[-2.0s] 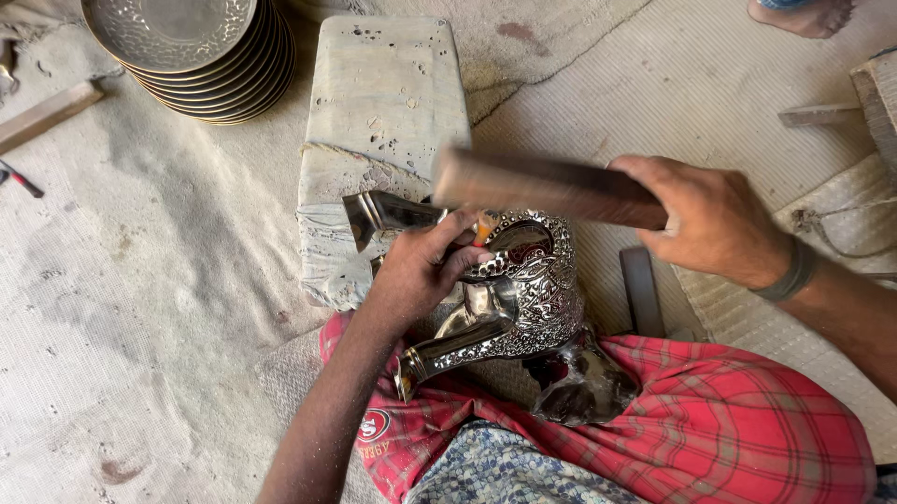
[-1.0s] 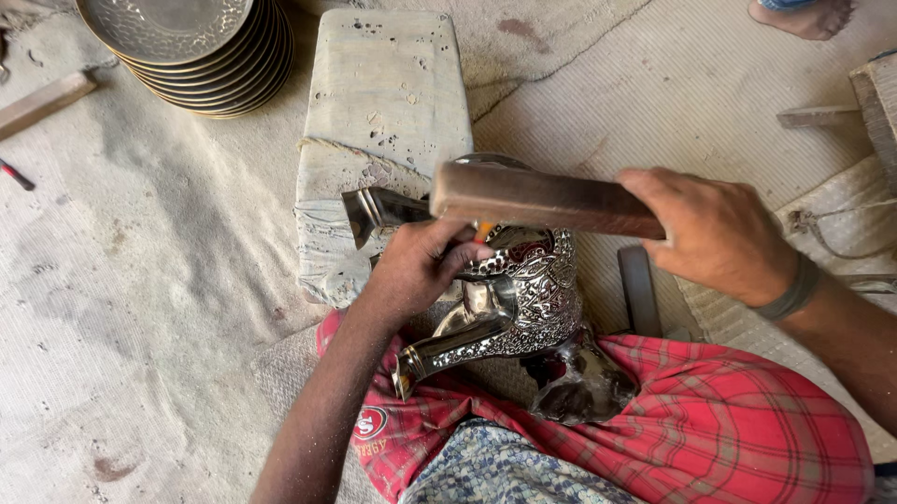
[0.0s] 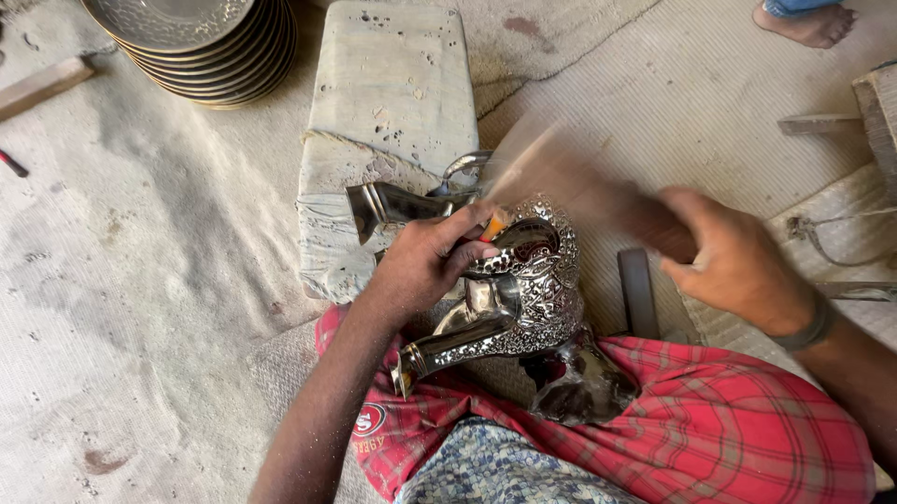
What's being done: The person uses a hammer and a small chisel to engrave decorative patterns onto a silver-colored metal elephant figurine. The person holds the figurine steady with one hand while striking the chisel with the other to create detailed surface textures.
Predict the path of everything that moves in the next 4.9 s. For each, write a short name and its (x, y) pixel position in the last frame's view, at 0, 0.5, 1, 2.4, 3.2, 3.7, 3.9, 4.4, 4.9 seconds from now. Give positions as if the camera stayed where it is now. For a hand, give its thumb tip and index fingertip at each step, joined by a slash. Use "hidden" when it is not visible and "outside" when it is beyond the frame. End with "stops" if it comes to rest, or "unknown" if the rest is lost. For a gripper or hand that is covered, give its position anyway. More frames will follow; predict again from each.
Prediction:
dark wooden bar mallet: (603, 196) (630, 189) (692, 179) (604, 191) (588, 192) (587, 183) (579, 201) (591, 216) (583, 165)
small orange-handled chisel: (492, 228) (493, 229) (492, 228) (491, 214) (486, 213) (483, 209) (478, 213) (464, 212) (469, 215)
left hand: (485, 256)/(489, 208) (486, 252)/(493, 204) (483, 249)/(494, 203) (491, 241)/(501, 192) (485, 241)/(497, 192) (477, 237)/(489, 185) (473, 240)/(486, 195) (466, 238)/(462, 183) (472, 242)/(465, 189)
right hand: (657, 260)/(661, 195) (657, 250)/(670, 195) (658, 246)/(667, 220) (653, 233)/(649, 177) (643, 216)/(630, 176) (644, 219)/(638, 166) (637, 238)/(634, 184) (635, 262)/(634, 208) (630, 228)/(615, 168)

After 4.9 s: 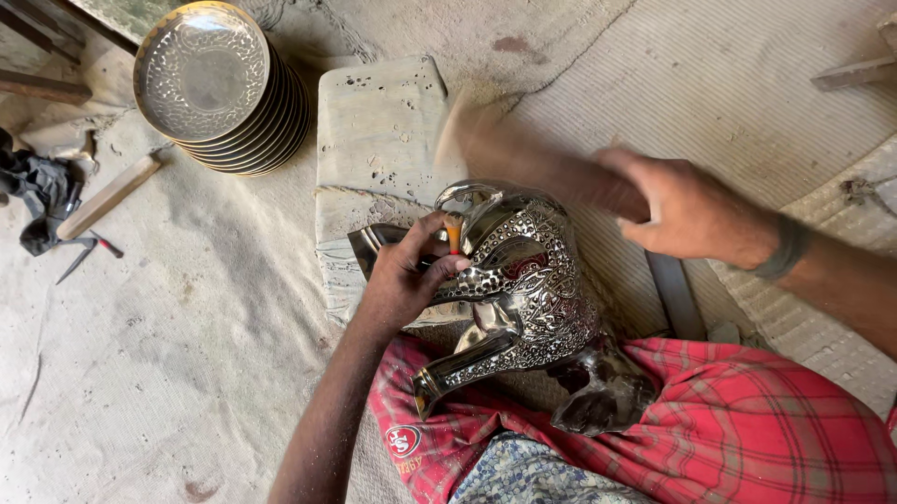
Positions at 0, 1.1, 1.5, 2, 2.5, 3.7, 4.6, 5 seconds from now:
dark wooden bar mallet: (561, 171) (564, 192) (555, 206) (563, 206) (570, 202) (564, 192) (561, 170) (565, 196)
right hand: (623, 225)/(593, 168) (626, 230)/(598, 176) (616, 230)/(587, 172) (625, 219)/(599, 174) (626, 230)/(613, 173) (618, 227)/(594, 167) (615, 215)/(599, 157) (626, 220)/(592, 166)

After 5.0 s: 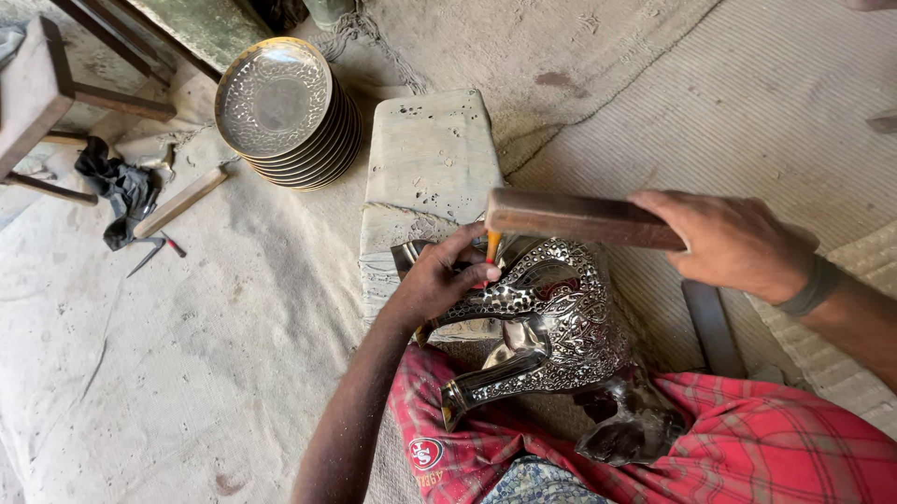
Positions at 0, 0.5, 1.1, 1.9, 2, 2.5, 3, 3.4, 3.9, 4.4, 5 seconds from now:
dark wooden bar mallet: (603, 221) (603, 204) (611, 206) (606, 241) (617, 213) (607, 199) (624, 178) (624, 182) (605, 242) (665, 247) (653, 278)
small orange-handled chisel: (492, 249) (489, 247) (490, 247) (491, 254) (489, 252) (489, 253) (488, 256) (487, 258) (486, 258) (327, 306) (358, 401)
left hand: (494, 273)/(491, 226) (492, 274)/(491, 223) (489, 277)/(493, 224) (489, 281)/(503, 235) (488, 279)/(491, 230) (489, 278)/(492, 231) (488, 282)/(491, 234) (486, 286)/(492, 235) (484, 285)/(495, 237) (355, 317)/(331, 293) (373, 412)/(351, 390)
right hand: (665, 249)/(632, 194) (654, 250)/(637, 190) (657, 266)/(651, 215) (668, 276)/(649, 217) (666, 259)/(660, 199) (654, 250)/(647, 192) (646, 258)/(643, 215) (639, 267)/(641, 231) (657, 266)/(640, 214) (671, 294)/(686, 242) (615, 360)/(605, 346)

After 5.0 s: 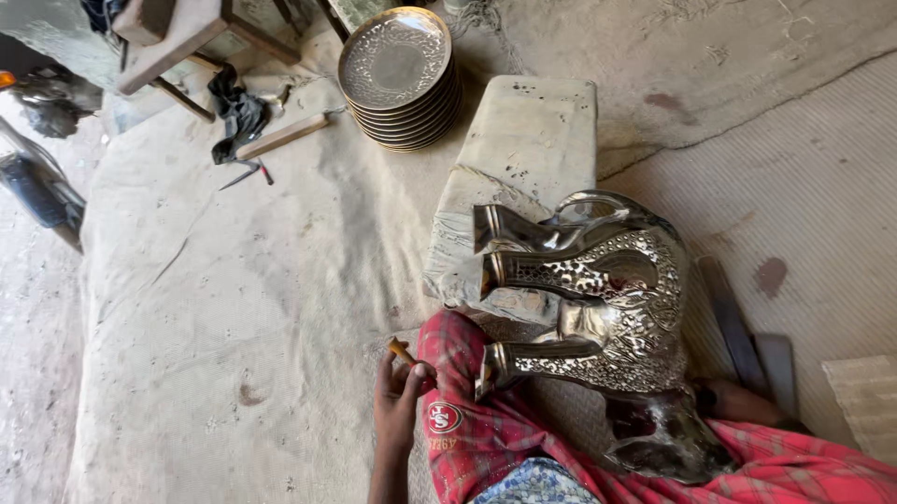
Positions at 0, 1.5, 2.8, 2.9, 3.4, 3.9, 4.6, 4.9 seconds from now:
dark wooden bar mallet: (732, 329) (709, 232) (619, 193) (626, 200) (648, 181) (653, 193) (670, 211) (696, 176)
small orange-handled chisel: (405, 356) (532, 243) (531, 237) (528, 237) (526, 228) (551, 234) (550, 234) (549, 226)
left hand: (417, 369)/(400, 344) (554, 263)/(522, 224) (549, 257)/(522, 215) (548, 257)/(523, 215) (546, 246)/(524, 206) (560, 260)/(554, 217) (557, 260)/(556, 214) (555, 250)/(549, 202)
right hand: (666, 400)/(658, 384) (785, 305)/(767, 217) (727, 208)/(636, 163) (721, 199)/(654, 153) (704, 239)/(713, 162) (725, 246)/(726, 188) (738, 268)/(738, 195) (748, 252)/(769, 173)

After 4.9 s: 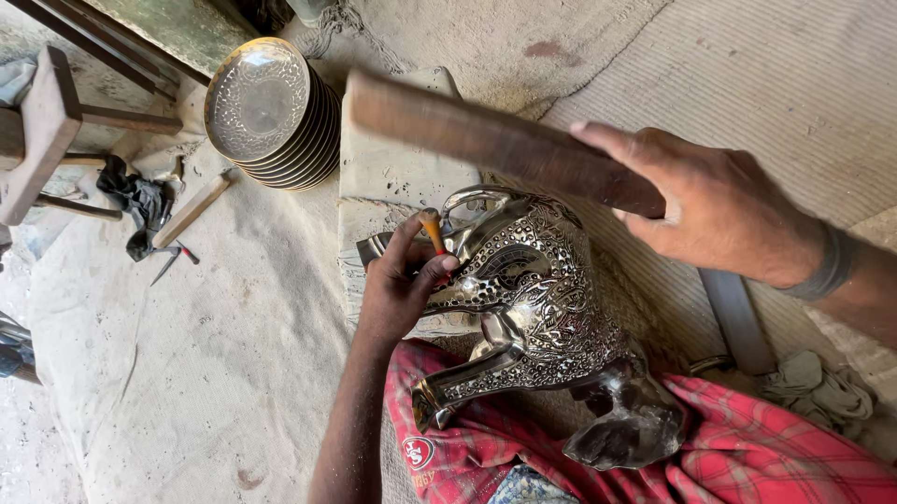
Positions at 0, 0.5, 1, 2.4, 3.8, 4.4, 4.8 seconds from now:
dark wooden bar mallet: (530, 153) (505, 154) (540, 189) (572, 210) (601, 216) (641, 281) (599, 255)
small orange-handled chisel: (437, 241) (434, 237) (431, 241) (442, 244) (440, 255) (458, 270) (477, 292)
left hand: (452, 262)/(429, 217) (450, 261)/(430, 218) (445, 267)/(425, 220) (448, 267)/(432, 225) (453, 276)/(436, 236) (479, 283)/(443, 250) (483, 288)/(458, 255)
right hand: (617, 207)/(585, 131) (595, 215)/(548, 131) (642, 204)/(569, 159) (657, 246)/(613, 183) (653, 239)/(600, 177) (687, 328)/(686, 265) (708, 276)/(666, 215)

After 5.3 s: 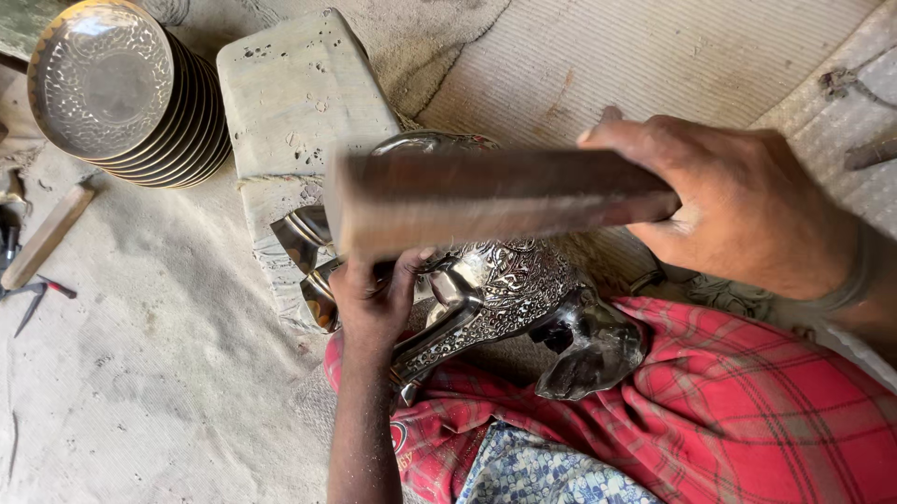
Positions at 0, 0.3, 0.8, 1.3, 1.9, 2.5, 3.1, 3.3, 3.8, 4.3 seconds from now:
dark wooden bar mallet: (526, 193) (570, 187) (588, 157) (536, 97) (532, 130) (562, 170) (574, 166) (581, 124) (587, 128) (584, 162)
small orange-handled chisel: (411, 242) (407, 234) (406, 208) (413, 207) (407, 217) (420, 213) (423, 224) stops
left hand: (421, 250)/(395, 225) (415, 244)/(388, 225) (424, 234)/(399, 182) (422, 234)/(413, 190) (417, 240)/(409, 203) (426, 237)/(417, 180) (428, 248)/(416, 200) (431, 247)/(419, 198) (427, 247)/(419, 200) (429, 257)/(424, 210)
right hand: (610, 209)/(580, 140) (642, 197)/(621, 143) (643, 174)/(610, 119) (600, 160)/(589, 83) (620, 169)/(599, 90) (629, 180)/(601, 124) (632, 196)/(617, 141) (630, 186)/(627, 107) (633, 184)/(629, 102) (657, 176)/(626, 108)

